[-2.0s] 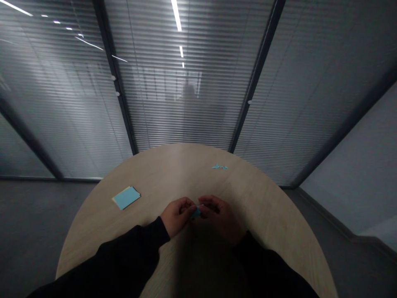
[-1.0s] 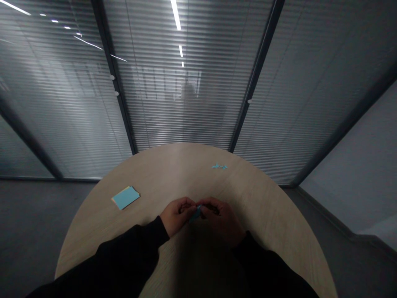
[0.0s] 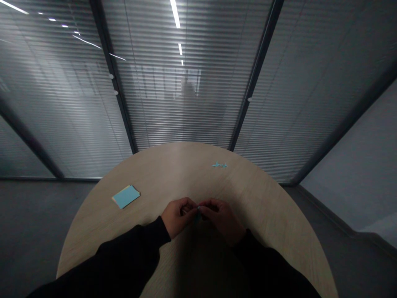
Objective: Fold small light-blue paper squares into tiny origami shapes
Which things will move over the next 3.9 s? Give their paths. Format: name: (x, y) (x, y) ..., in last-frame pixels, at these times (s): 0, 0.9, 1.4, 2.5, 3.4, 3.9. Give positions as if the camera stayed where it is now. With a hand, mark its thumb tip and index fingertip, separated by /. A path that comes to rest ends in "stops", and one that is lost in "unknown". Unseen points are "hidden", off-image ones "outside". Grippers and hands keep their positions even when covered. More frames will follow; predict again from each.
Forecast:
light-blue folded origami paper: (198, 212) (200, 212) (200, 211) (198, 204) (199, 207) (200, 204)
left hand: (200, 209)/(197, 211) (200, 209)/(197, 211) (200, 208)/(197, 213) (202, 207)/(200, 211) (198, 204)/(200, 210) (197, 203)/(197, 221)
right hand: (200, 208)/(198, 210) (201, 203)/(201, 209) (200, 203)/(201, 206) (203, 199)/(204, 201) (201, 200)/(202, 204) (205, 196)/(206, 200)

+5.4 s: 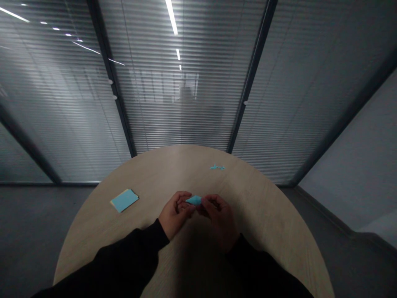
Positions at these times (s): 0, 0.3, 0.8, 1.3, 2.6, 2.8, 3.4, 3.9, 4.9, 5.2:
light-blue folded origami paper: (195, 200) (191, 202) (196, 208) (196, 213) (195, 210) (195, 208) stops
left hand: (195, 207)/(191, 198) (193, 201)/(191, 207) (196, 206)/(198, 212) (197, 209)/(197, 216) (199, 210)/(197, 217) (198, 209)/(195, 215) (199, 208)/(198, 215) (198, 209)/(196, 216) (199, 209)/(197, 217) (198, 208)/(197, 205)
right hand: (203, 199)/(204, 202) (195, 206)/(198, 210) (197, 204)/(198, 206) (197, 209)/(197, 209) (198, 207)/(200, 213) (202, 202)/(202, 211) (199, 206)/(197, 208) (203, 199)/(201, 203) (198, 206)/(198, 210) (199, 204)/(201, 210)

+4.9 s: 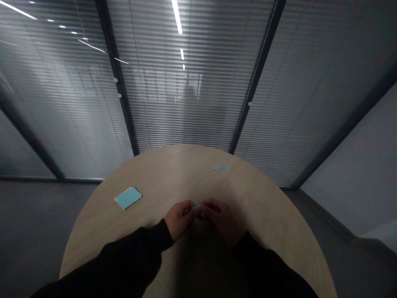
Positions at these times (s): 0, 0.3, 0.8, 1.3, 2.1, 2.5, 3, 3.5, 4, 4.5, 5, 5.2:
light-blue folded origami paper: (196, 208) (196, 207) (199, 207) (200, 207) (200, 214) (201, 214) (203, 211) (196, 204) (197, 202) (197, 204) (198, 201) (199, 201)
left hand: (202, 208)/(199, 216) (202, 207)/(199, 204) (200, 205)/(197, 213) (199, 206)/(198, 218) (200, 212)/(199, 224) (199, 213)/(198, 224) (200, 208)/(199, 217) (194, 201)/(192, 198) (194, 201)/(194, 198) (195, 203)/(196, 199) (197, 204)/(199, 199) (197, 203)/(200, 197)
right hand: (201, 205)/(201, 209) (202, 204)/(204, 210) (202, 201)/(204, 208) (200, 203)/(202, 210) (200, 207)/(202, 221) (204, 204)/(205, 225) (206, 203)/(207, 220) (201, 212)/(197, 211) (203, 209)/(196, 206) (200, 209)/(195, 203) (197, 208)/(197, 206) (199, 207)/(198, 207)

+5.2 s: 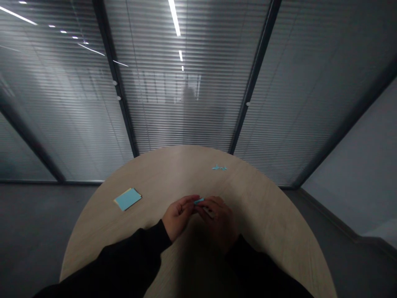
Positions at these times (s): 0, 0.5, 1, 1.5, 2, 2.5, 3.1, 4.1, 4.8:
left hand: (195, 204)/(199, 197) (198, 208)/(200, 198) (199, 207)/(200, 201) (196, 204)/(197, 202) (197, 207)/(195, 203) (196, 209)/(191, 207) (195, 206)/(195, 201) stops
right hand: (197, 207)/(197, 207) (201, 205)/(200, 205) (202, 207)/(200, 210) (202, 209)/(200, 212) (203, 212)/(201, 216) (199, 211)/(198, 207) stops

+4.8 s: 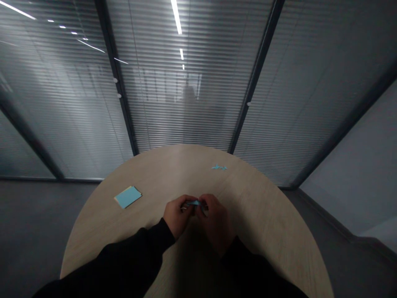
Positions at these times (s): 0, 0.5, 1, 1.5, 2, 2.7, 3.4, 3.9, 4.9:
left hand: (192, 205)/(197, 202) (193, 206)/(196, 203) (200, 213)/(199, 205) (200, 210)/(201, 206) (198, 201)/(200, 206) (195, 201)/(195, 205) (194, 199)/(193, 204) (196, 202)/(196, 202) (194, 199)/(191, 201)

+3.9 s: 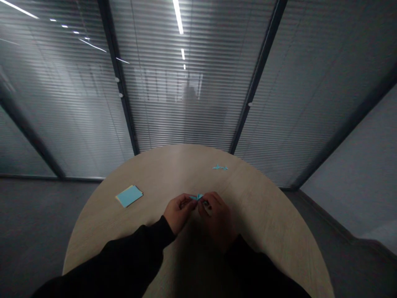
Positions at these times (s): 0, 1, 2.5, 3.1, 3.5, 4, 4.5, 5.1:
light-blue folded origami paper: (197, 198) (197, 198) (198, 205) (196, 203) (196, 205) (197, 205) (199, 206) (202, 206)
left hand: (197, 201)/(196, 201) (195, 198)/(192, 200) (198, 208)/(197, 207) (199, 204)/(196, 200) (199, 203)/(198, 201) (201, 215)/(200, 202) (203, 215)/(206, 203) (201, 210)/(209, 207)
right hand: (201, 202)/(199, 202) (199, 203)/(202, 195) (202, 211)/(201, 210) (200, 206)/(199, 207) (201, 204)/(198, 206) (202, 204)/(198, 208) (202, 205)/(196, 209) (204, 206)/(198, 210)

